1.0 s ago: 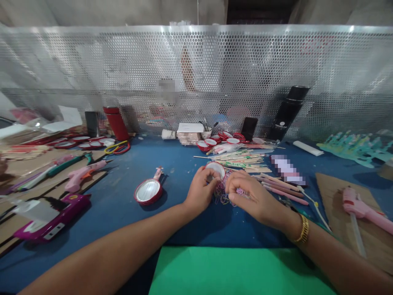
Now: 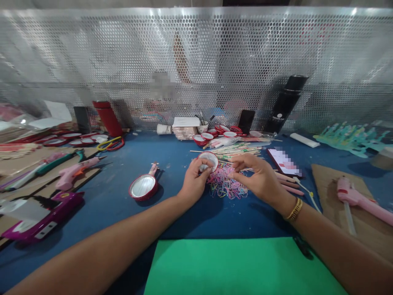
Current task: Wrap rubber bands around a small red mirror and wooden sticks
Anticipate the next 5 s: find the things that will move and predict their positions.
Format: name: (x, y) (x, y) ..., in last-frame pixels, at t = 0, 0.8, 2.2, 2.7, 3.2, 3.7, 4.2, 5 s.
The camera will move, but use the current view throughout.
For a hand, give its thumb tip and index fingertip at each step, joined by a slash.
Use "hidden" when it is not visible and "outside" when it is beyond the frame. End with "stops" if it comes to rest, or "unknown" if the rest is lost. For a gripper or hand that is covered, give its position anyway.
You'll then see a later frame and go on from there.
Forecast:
right hand: (229, 175)/(229, 162) (234, 168)/(237, 172) (232, 171)/(229, 171) (234, 172)/(228, 171) (236, 177)/(233, 179) (234, 180)/(228, 176) (236, 173)/(228, 168) (232, 183)/(225, 183)

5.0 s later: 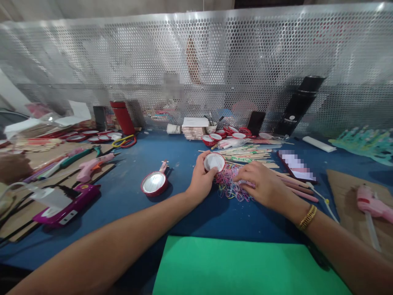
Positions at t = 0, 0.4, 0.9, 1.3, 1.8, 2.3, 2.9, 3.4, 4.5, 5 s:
small round red mirror: (214, 163) (214, 162) (215, 163) (215, 163) (214, 163) (218, 164) (224, 165) (223, 165) (221, 165) (219, 163)
left hand: (216, 168)/(211, 153) (216, 169)/(211, 153) (216, 169)/(212, 153) (215, 169)/(212, 153) (216, 169)/(212, 153) (218, 169)/(218, 150) (232, 178)/(232, 177) (231, 178)/(230, 179) (229, 177)/(229, 179) (226, 176)/(228, 174)
right hand: (241, 183)/(234, 183) (242, 181)/(239, 184) (244, 182)/(236, 182) (241, 180)/(241, 182) (237, 184)/(230, 182) (238, 177)/(239, 178) (236, 176)/(236, 177) (235, 177)/(237, 179) (239, 176)/(238, 178) (243, 174)/(240, 172)

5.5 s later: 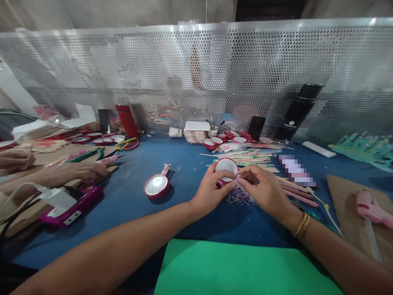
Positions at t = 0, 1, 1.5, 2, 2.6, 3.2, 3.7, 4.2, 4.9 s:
thin pink rubber band: (237, 178) hidden hidden hidden (235, 179) (232, 182) (233, 183) (228, 187) (241, 178)
left hand: (236, 184)/(236, 178) (223, 175)/(225, 160) (223, 176)/(226, 161) (223, 175)/(228, 162) (233, 182)/(232, 178) (229, 181)/(230, 181) (231, 183)/(232, 183) (226, 178)/(226, 181) (233, 180)/(223, 160)
right hand: (239, 179)/(238, 175) (248, 179)/(242, 176) (244, 181)/(242, 181) (237, 187)/(237, 185) (237, 180)/(237, 181) (235, 183)/(235, 185) (235, 182)/(235, 185) (233, 200)/(231, 204) (234, 197)/(239, 162)

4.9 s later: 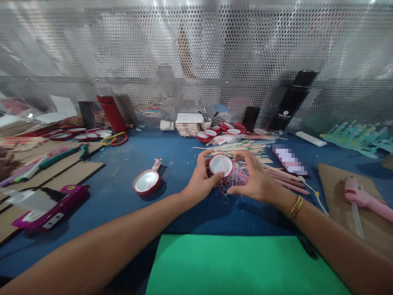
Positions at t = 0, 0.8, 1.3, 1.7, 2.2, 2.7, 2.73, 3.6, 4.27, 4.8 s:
small round red mirror: (220, 166) (232, 180) (235, 181) (229, 175) (215, 164) (215, 162) (215, 162) (219, 166) (226, 166) (233, 158)
thin pink rubber band: (234, 170) (234, 179) (236, 181) (231, 175) (217, 165) (217, 163) (217, 163) (220, 166) (228, 167) (234, 158)
left hand: (226, 173)/(216, 154) (230, 174)/(227, 176) (233, 174)/(229, 178) (227, 168)/(223, 172) (215, 161)/(211, 166) (214, 160)/(210, 164) (214, 160)/(210, 164) (216, 162)/(214, 166) (219, 167)/(221, 171) (221, 169)/(223, 170)
right hand: (227, 190)/(232, 155) (225, 201)/(226, 166) (226, 208)/(224, 167) (222, 194)/(223, 163) (223, 185)/(218, 185) (224, 184)/(223, 183) (224, 184)/(223, 183) (231, 169)/(228, 155) (224, 181)/(225, 152) (231, 170)/(235, 146)

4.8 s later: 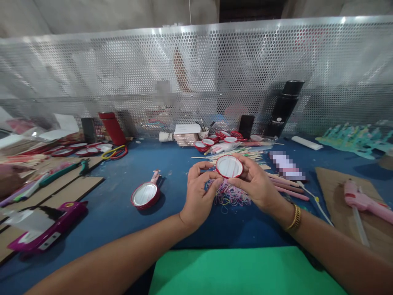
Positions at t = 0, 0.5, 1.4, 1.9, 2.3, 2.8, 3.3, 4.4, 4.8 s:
small round red mirror: (230, 167) (224, 176) (227, 170) (231, 166) (230, 167) (230, 167) (230, 167) (222, 186) (220, 188)
thin pink rubber band: (231, 167) (225, 176) (229, 170) (232, 166) (232, 167) (232, 167) (231, 167) (223, 186) (222, 187)
left hand: (219, 178)/(221, 179) (212, 173)/(218, 173) (216, 180)/(220, 179) (220, 181)/(222, 180) (221, 181)/(223, 180) (221, 181)/(224, 180) (223, 181)/(227, 181) (216, 176)/(217, 176) (213, 172)/(213, 174)
right hand: (229, 179)/(232, 155) (227, 193)/(224, 162) (230, 185)/(228, 157) (231, 179)/(231, 155) (230, 179)/(232, 155) (230, 179)/(233, 154) (230, 181)/(232, 155) (226, 197)/(217, 172) (224, 201)/(215, 174)

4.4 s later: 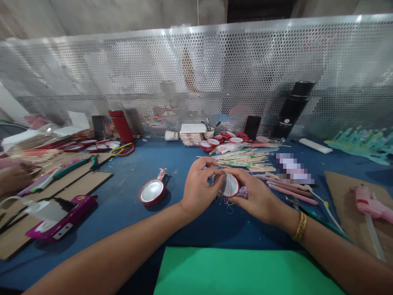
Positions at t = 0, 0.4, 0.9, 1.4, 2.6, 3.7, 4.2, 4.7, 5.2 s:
small round red mirror: (228, 185) (226, 188) (226, 185) (229, 175) (225, 178) (216, 170) (214, 171) (216, 172) (217, 172)
thin pink rubber band: (229, 185) (228, 187) (227, 185) (230, 176) (225, 178) (217, 169) (216, 170) (217, 171) (219, 171)
left hand: (222, 175)/(224, 176) (219, 171)/(219, 173) (220, 168)/(222, 170) (233, 190)/(228, 163) (227, 182)/(228, 177) (219, 172)/(212, 163) (219, 171)/(212, 164) (216, 168)/(212, 165) (219, 171)/(214, 160)
right hand: (231, 197)/(223, 171) (230, 201)/(221, 173) (229, 203)/(224, 171) (232, 188)/(230, 162) (235, 177)/(235, 181) (243, 176)/(241, 176) (247, 181)/(240, 180) (246, 179)/(242, 181) (244, 179)/(243, 181)

